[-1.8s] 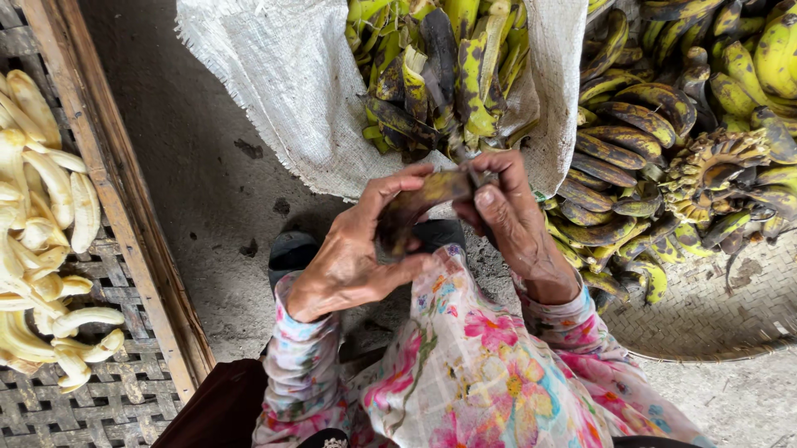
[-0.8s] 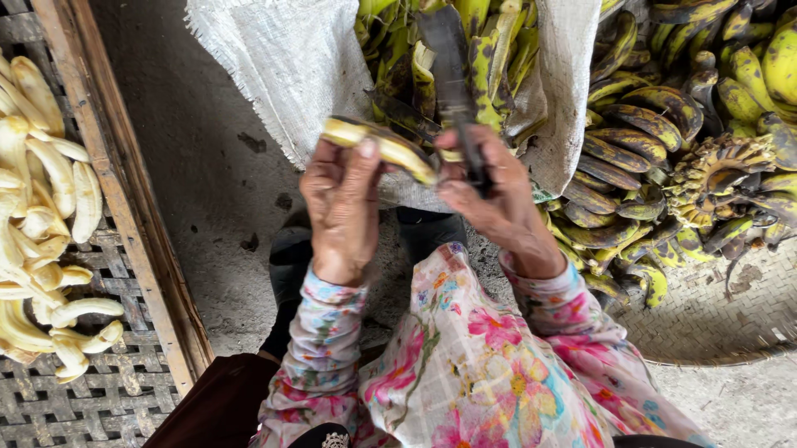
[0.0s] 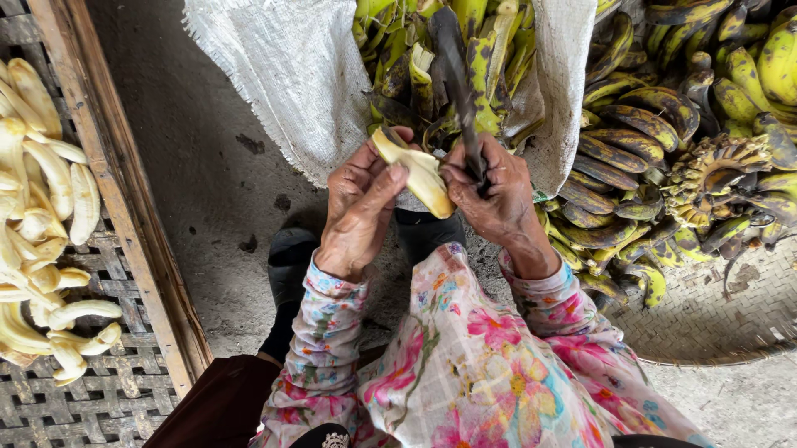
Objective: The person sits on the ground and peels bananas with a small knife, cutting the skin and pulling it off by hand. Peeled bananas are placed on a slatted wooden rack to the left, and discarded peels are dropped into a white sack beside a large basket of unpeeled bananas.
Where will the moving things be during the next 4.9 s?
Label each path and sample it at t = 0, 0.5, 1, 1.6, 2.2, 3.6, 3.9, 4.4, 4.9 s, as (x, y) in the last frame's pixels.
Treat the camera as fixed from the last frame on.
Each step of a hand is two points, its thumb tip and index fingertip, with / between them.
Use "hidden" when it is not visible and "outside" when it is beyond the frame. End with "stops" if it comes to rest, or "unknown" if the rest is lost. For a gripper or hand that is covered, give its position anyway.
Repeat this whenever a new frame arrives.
dark-bladed knife: (464, 102) (474, 111) (524, 99) (466, 149) (395, 192) (360, 142) (399, 169) (584, 161) (778, 159)
small banana: (411, 171) (415, 170) (412, 172) (350, 134) (364, 144) (404, 177) (401, 176) hidden hidden
brown banana peel: hidden hidden (454, 159) (497, 76) (497, 76) (497, 76) (497, 76) (497, 76) hidden
left hand: (404, 168)/(406, 133) (438, 190)/(410, 130) (414, 173)/(408, 116) (281, 113)/(311, 78) (297, 114)/(331, 100) (348, 153)/(381, 140) (343, 144)/(375, 138) outside/(42, 183) (141, 155)/(145, 136)
right hand: (446, 171)/(456, 164) (450, 178)/(457, 168) (483, 138)/(480, 130) (480, 163)/(473, 134) (449, 212)/(443, 188) (435, 196)/(428, 168) (431, 208)/(428, 182) (579, 186)/(599, 164) (699, 174)/(714, 159)

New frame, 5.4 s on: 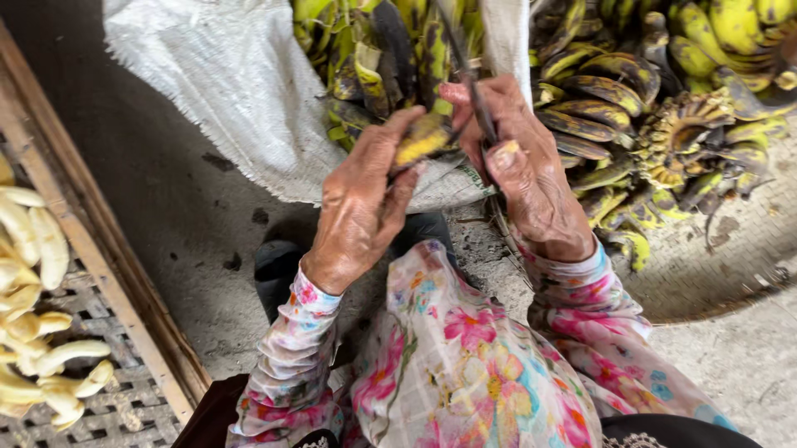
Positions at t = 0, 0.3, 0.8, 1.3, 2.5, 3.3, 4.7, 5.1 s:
dark-bladed knife: (472, 85) (399, 132) (410, 114) (515, 98) (480, 80) (405, 169) (361, 193) (344, 194)
small banana: (423, 139) (415, 145) (402, 160) (202, 146) (358, 168) (347, 170) (296, 151) (324, 168)
dark mottled banana peel: hidden hidden hidden hidden (414, 155) (384, 64) stops
strip of banana peel: hidden hidden hidden (418, 132) hidden (418, 73) stops
left hand: (428, 165)/(424, 101) (401, 172)/(392, 124) (402, 177)/(380, 137) (166, 153)/(191, 130) (374, 174)/(329, 131) (214, 191)/(310, 103) (231, 137)/(229, 104) (262, 148)/(270, 117)
right hand: (494, 164)/(459, 112) (450, 180)/(443, 108) (449, 161)/(426, 132) (516, 147)/(498, 123) (434, 140)/(426, 126) (388, 176)/(386, 162) (421, 211)/(404, 187) (410, 210)/(393, 187)

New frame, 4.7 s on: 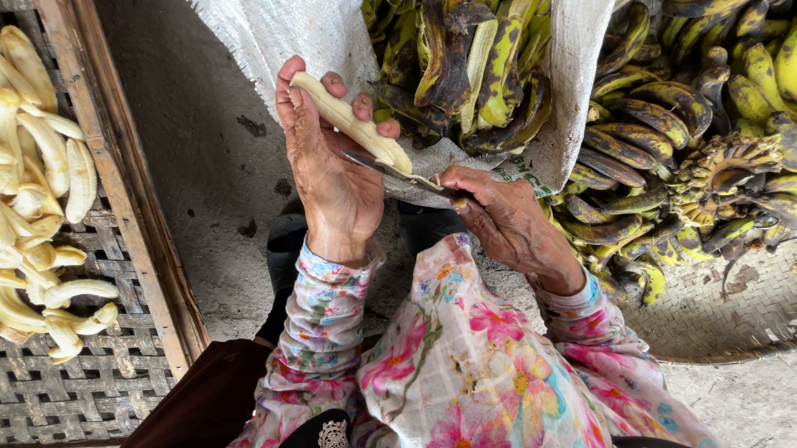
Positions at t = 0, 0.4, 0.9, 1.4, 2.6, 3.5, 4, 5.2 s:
dark-bladed knife: (405, 177) (386, 176) (380, 153) (354, 115) (559, 123) (457, 124) (440, 114) (470, 81)
small banana: (352, 123) (377, 145) (415, 177) (413, 163) hidden hidden hidden hidden
small banana: hidden hidden hidden hidden (575, 167) (458, 129) (469, 159) (414, 130)
left hand: (295, 97)/(296, 65) (322, 113)/(334, 85) (365, 134)/(383, 110) (363, 140)/(380, 110) (25, 188)/(39, 174) (455, 148)/(453, 103) (461, 176)/(457, 135) (397, 125)/(395, 80)
right hand: (459, 206)/(451, 178) (447, 203)/(437, 177) (437, 193)/(434, 166) (425, 201)/(427, 149) (564, 174)/(589, 138) (510, 168)/(503, 104) (491, 165)/(489, 129) (460, 139)/(456, 138)

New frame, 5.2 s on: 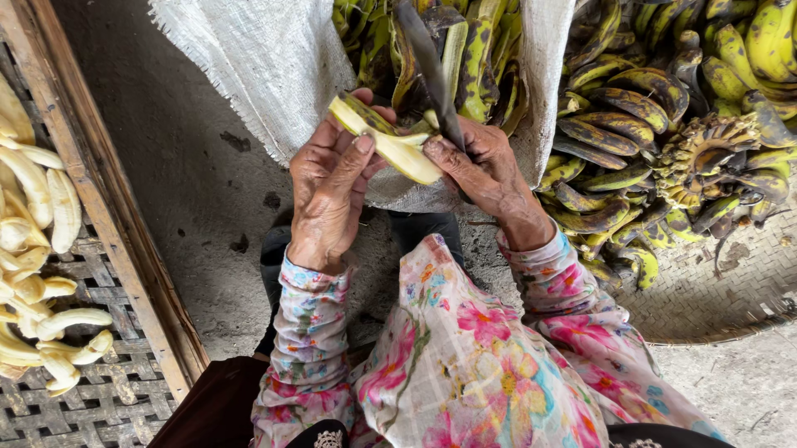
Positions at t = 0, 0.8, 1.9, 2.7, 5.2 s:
dark-bladed knife: (436, 87) (515, 69) (372, 168) (360, 156) (421, 86)
small banana: (384, 141) (385, 170) (342, 133) (389, 166) hidden
dark mottled banana peel: hidden (435, 133) (425, 42) stops
left hand: (363, 139)/(359, 93) (395, 164)/(363, 107) (273, 110)/(300, 81) (333, 125)/(349, 97) (386, 131)/(369, 98)
right hand: (431, 146)/(428, 144) (462, 108)/(457, 101) (434, 196)/(428, 171) (420, 188)/(418, 167) (435, 91)/(416, 65)

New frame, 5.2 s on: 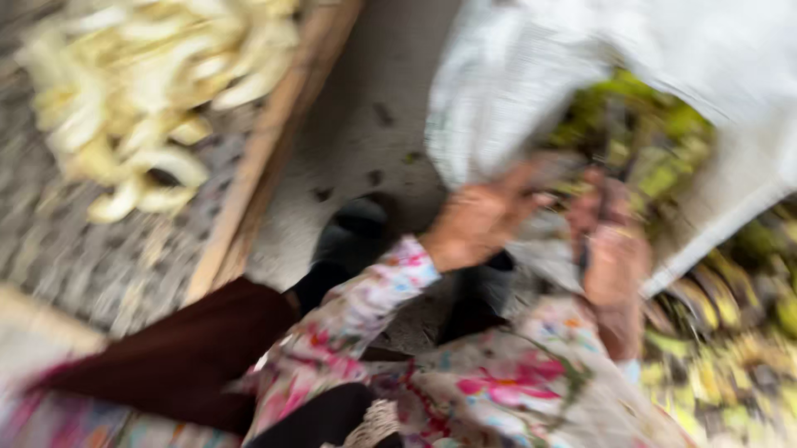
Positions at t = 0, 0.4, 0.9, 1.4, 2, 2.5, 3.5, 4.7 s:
dark-bladed knife: (595, 193) (564, 183) (596, 169) (716, 233) (573, 183) (687, 212) (592, 251) (511, 238)
small banana: (557, 174) (556, 197) (560, 207) (481, 117) (548, 178) (564, 200) (536, 168) (526, 188)
yellow-green banana peel: hidden hidden hidden hidden hidden (570, 241) (599, 269) (599, 269)
strip of banana peel: hidden hidden hidden (608, 218) hidden hidden hidden (644, 226)
left hand: (552, 209)/(555, 175) (546, 211)/(559, 178) (542, 219)/(576, 187) (462, 109)/(478, 89) (546, 173)/(558, 150) (571, 230)/(580, 167) (515, 117)/(537, 108) (499, 138)/(517, 138)
right hand: (614, 206)/(597, 174) (581, 230)/(601, 184) (592, 231)/(593, 204) (700, 255)/(680, 246) (556, 211)/(568, 203) (591, 233)/(586, 227) (603, 272)/(598, 235) (543, 276)/(547, 255)

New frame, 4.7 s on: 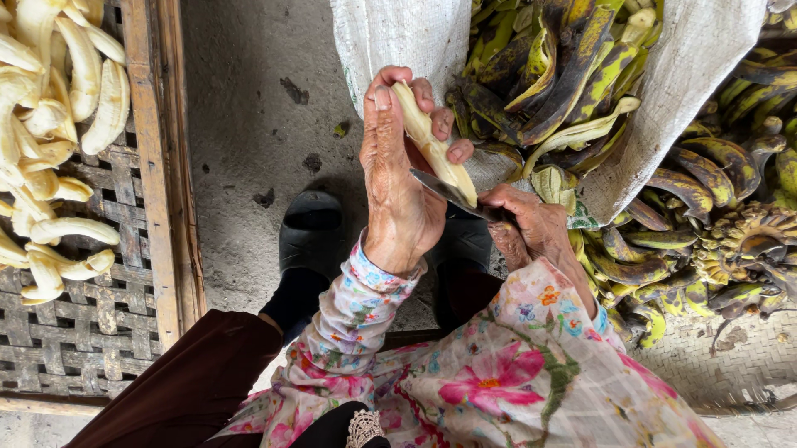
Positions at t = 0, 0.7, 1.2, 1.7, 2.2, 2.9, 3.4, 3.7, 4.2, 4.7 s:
dark-bladed knife: (448, 193) (438, 165) (563, 161) (682, 158) (718, 153) (533, 143) (525, 113) (533, 134) (675, 157) (524, 168)
small banana: (432, 143) (467, 186) (448, 166) (192, 119) hidden hidden hidden hidden hidden hidden
small banana: hidden hidden hidden hidden (709, 177) (534, 145) (521, 159) (493, 188) (368, 83) (467, 144)
left hand: (379, 98)/(404, 87) (419, 128)/(454, 122) (402, 122)/(434, 104) (150, 84)/(181, 81) (171, 103)/(105, 72) (515, 165)/(522, 143) (504, 178)/(511, 137) (515, 217)/(505, 153) (353, 70)/(367, 44) (475, 156)/(476, 122)
right hand: (492, 222)/(491, 198) (476, 203)/(492, 181) (450, 196)/(466, 164) (644, 184)/(649, 178) (701, 179)/(741, 179) (577, 204)/(587, 138) (559, 174)/(561, 137) (572, 191)/(528, 167) (631, 185)/(614, 161) (503, 163)/(517, 153)

